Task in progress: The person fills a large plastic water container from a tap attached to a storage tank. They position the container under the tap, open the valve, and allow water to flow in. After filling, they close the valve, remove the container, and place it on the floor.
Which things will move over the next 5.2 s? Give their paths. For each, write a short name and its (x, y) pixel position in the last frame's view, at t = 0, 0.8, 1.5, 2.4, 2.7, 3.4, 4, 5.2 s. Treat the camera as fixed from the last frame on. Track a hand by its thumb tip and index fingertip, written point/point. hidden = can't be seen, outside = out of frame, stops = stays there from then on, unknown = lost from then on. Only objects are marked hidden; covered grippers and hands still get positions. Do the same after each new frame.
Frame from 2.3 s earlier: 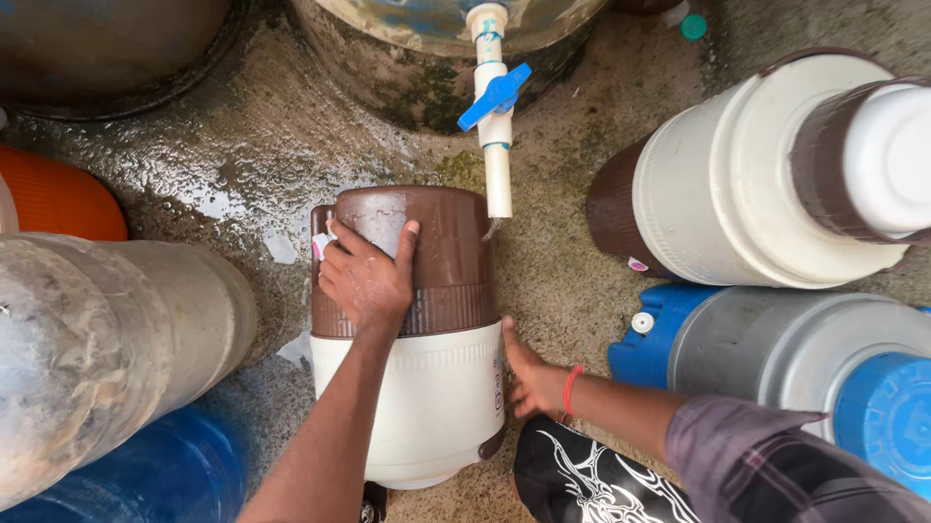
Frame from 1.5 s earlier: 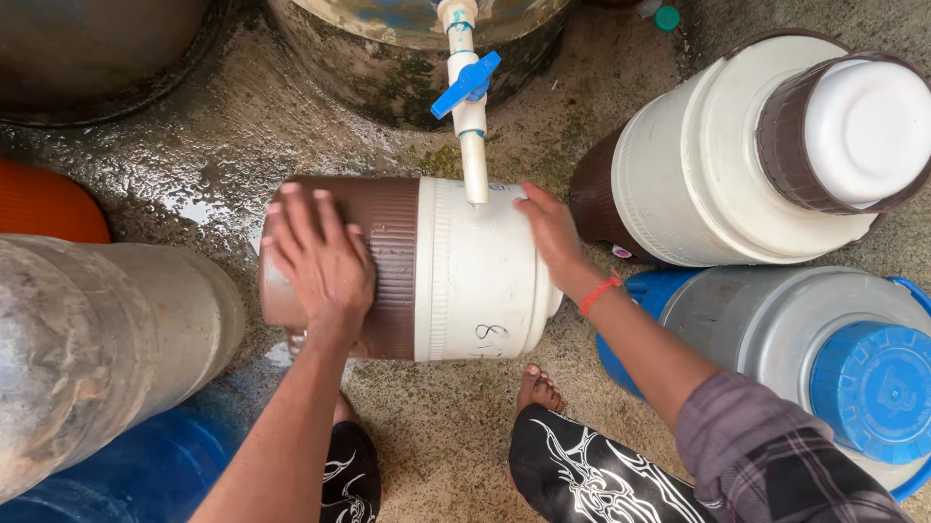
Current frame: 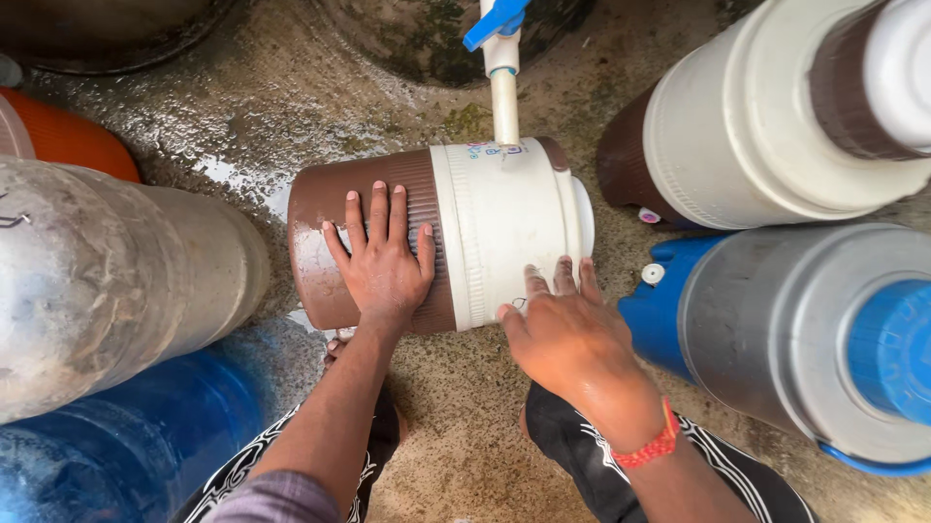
brown and cream insulated water jug with flower print: (439, 237) (436, 236) (441, 243) (435, 232) (437, 236) (458, 276) (452, 254) (444, 259)
left hand: (422, 227)/(394, 189) (424, 247)/(390, 198) (458, 272)/(399, 202) (462, 259)/(394, 205) (450, 288)/(398, 217) (516, 345)/(451, 290) (462, 306)/(441, 219) (465, 310)/(427, 235)
right hand: (501, 300)/(527, 260) (479, 250)/(478, 247) (463, 162)/(471, 155) (446, 170)/(452, 138) (493, 281)/(494, 232) (474, 177)/(482, 162) (512, 174)/(521, 170) (404, 197)/(430, 169)

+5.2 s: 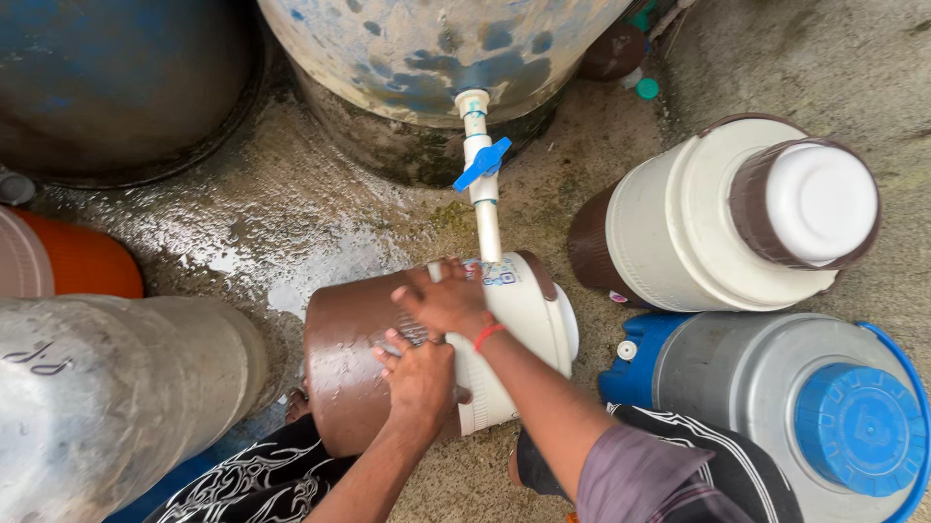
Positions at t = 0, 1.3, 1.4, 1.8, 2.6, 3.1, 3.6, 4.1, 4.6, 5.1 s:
brown and cream insulated water jug with flower print: (439, 352) (434, 348) (437, 351) (438, 348) (436, 350) (431, 345) (432, 354) (442, 354) (431, 366) (431, 368)
left hand: (462, 403)/(424, 332) (427, 298)/(409, 288) (443, 316)/(425, 284) (437, 318)/(422, 283) (432, 342)/(418, 302) (428, 308)/(414, 276) (435, 327)/(415, 295) (446, 307)/(435, 283) (420, 267)/(395, 278) (332, 300)/(327, 332)
right hand: (400, 294)/(422, 265) (451, 339)/(451, 295) (456, 344)/(452, 297) (454, 341)/(450, 293) (450, 358)/(447, 307) (448, 313)/(432, 279) (447, 293)/(440, 276) (468, 298)/(471, 269) (467, 335)/(473, 299) (528, 291)/(528, 304)

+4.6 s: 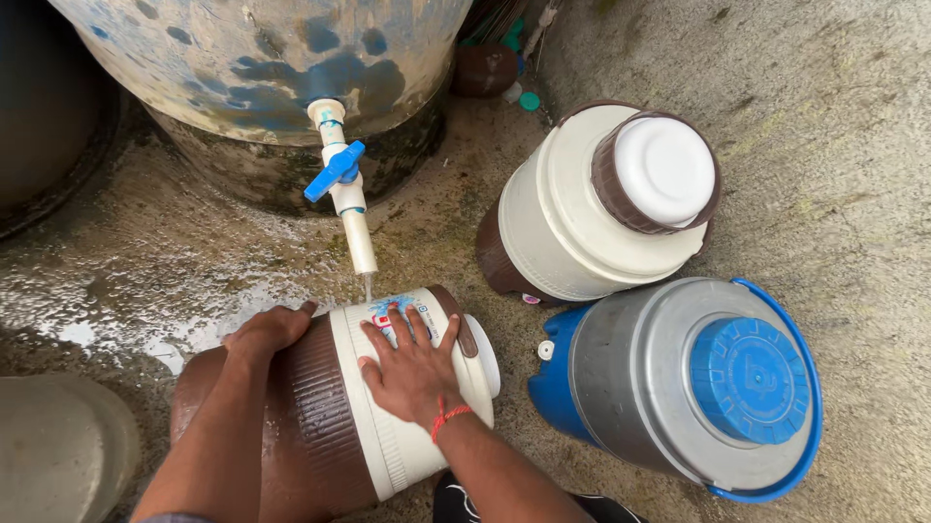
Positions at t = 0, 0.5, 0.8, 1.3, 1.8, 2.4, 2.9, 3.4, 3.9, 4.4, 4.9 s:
brown and cream insulated water jug with flower print: (335, 407) (339, 411) (327, 369) (331, 348) (333, 363) (345, 364) (352, 362) (350, 373) (352, 376) (355, 368) (347, 371)
left hand: (313, 301)/(290, 318) (212, 353)/(214, 392) (186, 317)/(208, 343) (199, 326)/(206, 353) (303, 316)/(287, 288) (292, 338)/(257, 304) (345, 314)/(309, 285) (293, 297)/(255, 295) (242, 312)/(224, 316) (369, 305)/(342, 282) (282, 315)/(249, 295)
right hand: (364, 363)/(369, 325) (432, 308)/(440, 323) (473, 269)/(455, 290) (473, 280)/(458, 295) (385, 302)/(409, 260) (388, 271)/(408, 253) (409, 288)/(424, 263) (407, 306)/(422, 276) (412, 312)/(419, 281) (417, 304)/(425, 275) (401, 228)/(394, 236)

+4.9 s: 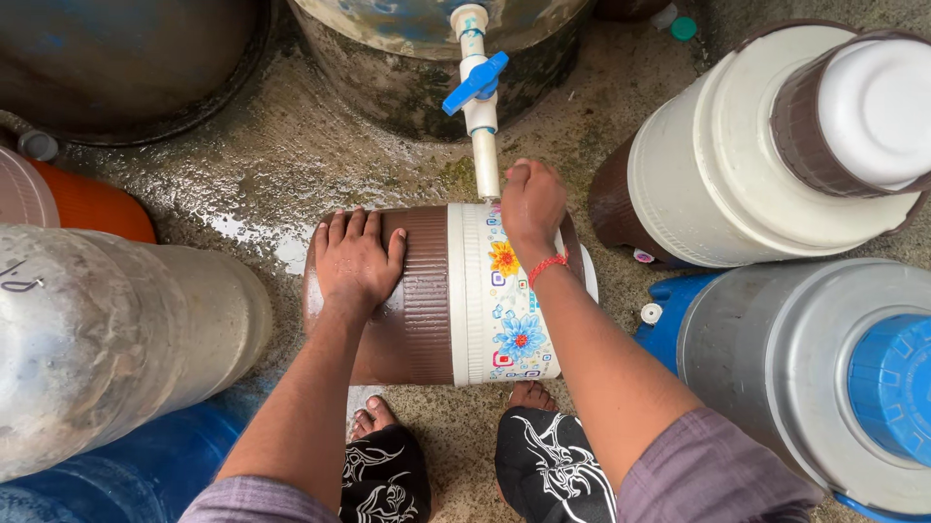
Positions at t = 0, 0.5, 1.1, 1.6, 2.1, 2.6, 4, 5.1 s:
brown and cream insulated water jug with flower print: (448, 295) (450, 295) (452, 291) (449, 294) (431, 279) (414, 272) (386, 278) (389, 291)
left hand: (397, 231)/(370, 209) (401, 232)/(372, 209) (391, 225)/(376, 209) (392, 234)/(372, 215) (341, 223)/(291, 235) (279, 213)/(261, 256) (416, 232)/(376, 202) (418, 255)/(378, 223)
right hand: (522, 159)/(512, 168) (488, 195)/(479, 193) (484, 251)/(491, 215) (499, 225)/(513, 200) (528, 221)/(540, 204) (566, 189)/(559, 184) (491, 188)/(490, 178) (440, 212)/(472, 188)

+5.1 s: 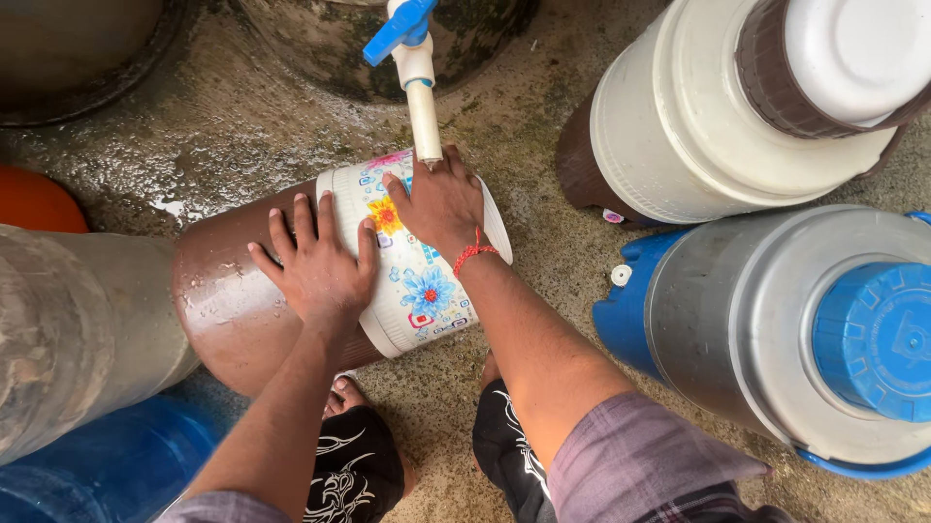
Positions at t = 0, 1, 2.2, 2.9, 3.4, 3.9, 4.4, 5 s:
brown and cream insulated water jug with flower print: (340, 267) (326, 225) (317, 237) (361, 297) (339, 272) (310, 211) (306, 202) (337, 273)
left hand: (367, 227)/(322, 194) (354, 137)/(330, 119) (335, 179)/(296, 151) (425, 340)/(368, 297) (394, 272)/(326, 233) (337, 115)/(294, 97) (201, 205)/(142, 212) (201, 221)/(181, 241)
right hand: (389, 179)/(425, 151) (438, 229)/(494, 198) (440, 185)/(468, 192) (449, 176)/(460, 186) (430, 164)/(439, 155) (428, 227)/(453, 178) (481, 199)/(474, 203) (483, 198)/(474, 207)

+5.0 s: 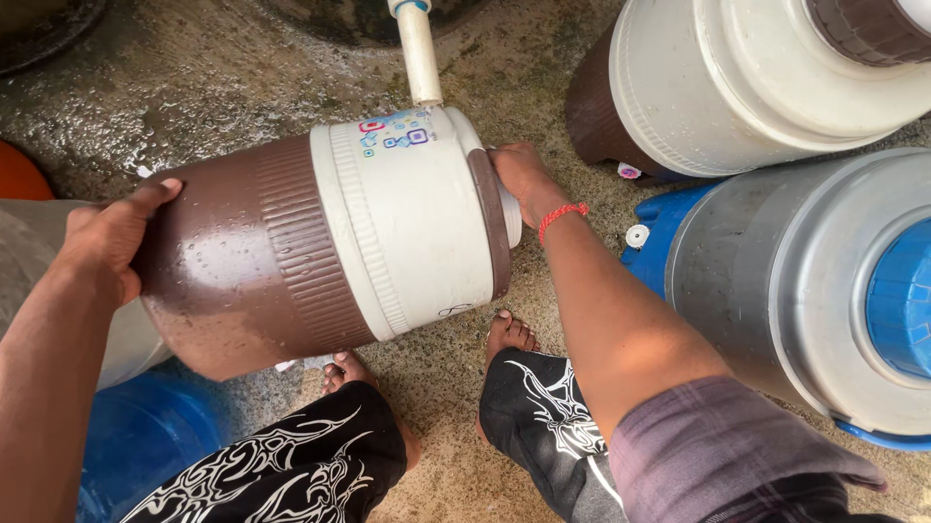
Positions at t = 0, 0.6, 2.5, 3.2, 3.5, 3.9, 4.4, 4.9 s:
brown and cream insulated water jug with flower print: (329, 238) (301, 210) (282, 163) (301, 187) (298, 195) (287, 182) (318, 219) (435, 267)
left hand: (172, 182)/(153, 206) (340, 170)/(286, 125) unknown
right hand: (486, 152)/(476, 163) (442, 149)/(461, 133) (427, 119)/(433, 98) (490, 149)/(503, 164) (483, 125)/(485, 114) (466, 206)/(494, 175) (490, 144)/(478, 166) (606, 128)/(620, 177)

